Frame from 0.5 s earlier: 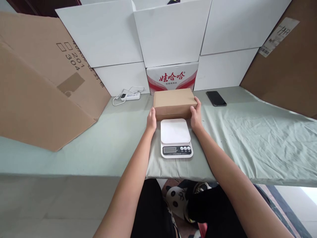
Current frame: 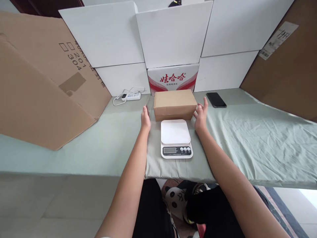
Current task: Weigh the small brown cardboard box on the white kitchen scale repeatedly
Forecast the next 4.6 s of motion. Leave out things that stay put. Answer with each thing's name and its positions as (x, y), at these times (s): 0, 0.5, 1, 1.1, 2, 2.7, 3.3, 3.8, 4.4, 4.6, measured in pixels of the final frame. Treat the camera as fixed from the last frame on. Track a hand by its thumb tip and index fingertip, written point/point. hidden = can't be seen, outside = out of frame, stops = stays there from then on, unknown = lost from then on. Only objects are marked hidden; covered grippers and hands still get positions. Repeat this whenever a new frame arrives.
small brown cardboard box: (175, 104) (175, 104) (177, 100) (178, 106) (178, 119) (178, 119) (177, 118) (177, 118) (174, 101) (175, 106)
left hand: (143, 105)/(147, 103) (152, 107)/(160, 106) (160, 111)/(157, 101) (160, 118)/(157, 106) (157, 136)/(156, 128) (148, 135)/(147, 120) (155, 135)/(155, 124) (156, 135)/(155, 124) (151, 106)/(156, 106) (153, 109)/(157, 108)

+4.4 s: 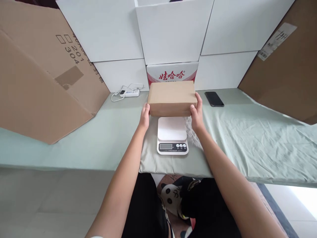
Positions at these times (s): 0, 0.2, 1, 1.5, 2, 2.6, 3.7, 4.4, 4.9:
small brown cardboard box: (172, 98) (172, 103) (173, 103) (172, 104) (173, 97) (173, 117) (173, 115) (171, 103) (171, 103)
left hand: (148, 101)/(153, 102) (151, 105)/(155, 105) (152, 106)/(155, 104) (153, 107)/(155, 106) (154, 107)/(155, 102) (152, 132)/(154, 123) (148, 127)/(149, 114) (145, 103)/(140, 101) unknown
right hand: (191, 105)/(194, 91) (187, 107)/(192, 96) (182, 110)/(191, 98) (183, 112)/(191, 98) (186, 108)/(198, 92) (192, 130)/(203, 110) (205, 118)/(200, 104) (200, 101)/(202, 94) (196, 101)/(194, 96)

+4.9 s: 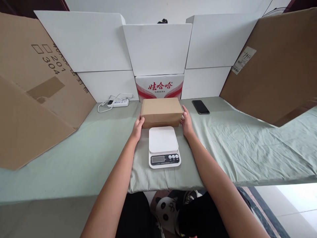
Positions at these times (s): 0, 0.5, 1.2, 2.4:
small brown cardboard box: (161, 112) (161, 112) (162, 108) (165, 127)
right hand: (185, 111)/(183, 105) (178, 113)/(180, 104) (184, 118)/(190, 100) (213, 128)/(211, 113)

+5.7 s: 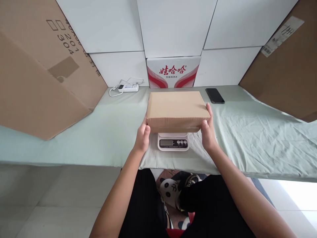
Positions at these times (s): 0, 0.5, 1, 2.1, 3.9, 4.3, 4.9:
small brown cardboard box: (177, 111) (178, 112) (176, 88) (173, 97) (178, 102) (174, 95) (173, 97)
right hand: (204, 120)/(206, 103) (213, 121)/(214, 103) (199, 97)/(201, 82) unknown

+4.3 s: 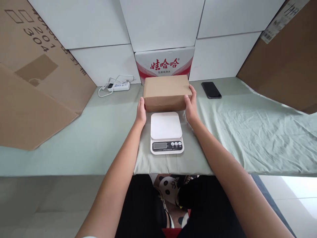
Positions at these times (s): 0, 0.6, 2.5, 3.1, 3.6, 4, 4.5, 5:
small brown cardboard box: (167, 93) (167, 94) (172, 104) (166, 97) (167, 96) (166, 89) (167, 109) (168, 112)
left hand: (140, 98)/(150, 96) (138, 98)/(149, 97) (132, 124)/(144, 113) (136, 100)/(144, 99) (140, 101)/(150, 101) (139, 104)/(146, 98) (131, 135)/(144, 121) (134, 134)/(145, 121)
right hand: (185, 96)/(188, 85) (185, 99)/(187, 86) (202, 118)/(205, 97) (187, 97)/(191, 88) (184, 100)/(187, 88) (188, 98)/(194, 76) (191, 125)/(198, 102) (194, 126)/(197, 106)

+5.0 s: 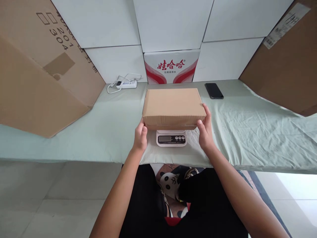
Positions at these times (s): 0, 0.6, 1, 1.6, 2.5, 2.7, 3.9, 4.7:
small brown cardboard box: (173, 108) (175, 108) (173, 87) (171, 94) (171, 95) (171, 95) (174, 109) (175, 109)
left hand: (144, 126)/(152, 116) (145, 126)/(152, 114) (144, 93)/(151, 92) (138, 95)/(142, 93) (145, 95)/(153, 94) (146, 96)/(154, 95) (143, 127)/(153, 116) (138, 127)/(149, 114)
right hand: (197, 121)/(201, 103) (202, 118)/(203, 102) (194, 93)/(197, 79) unknown

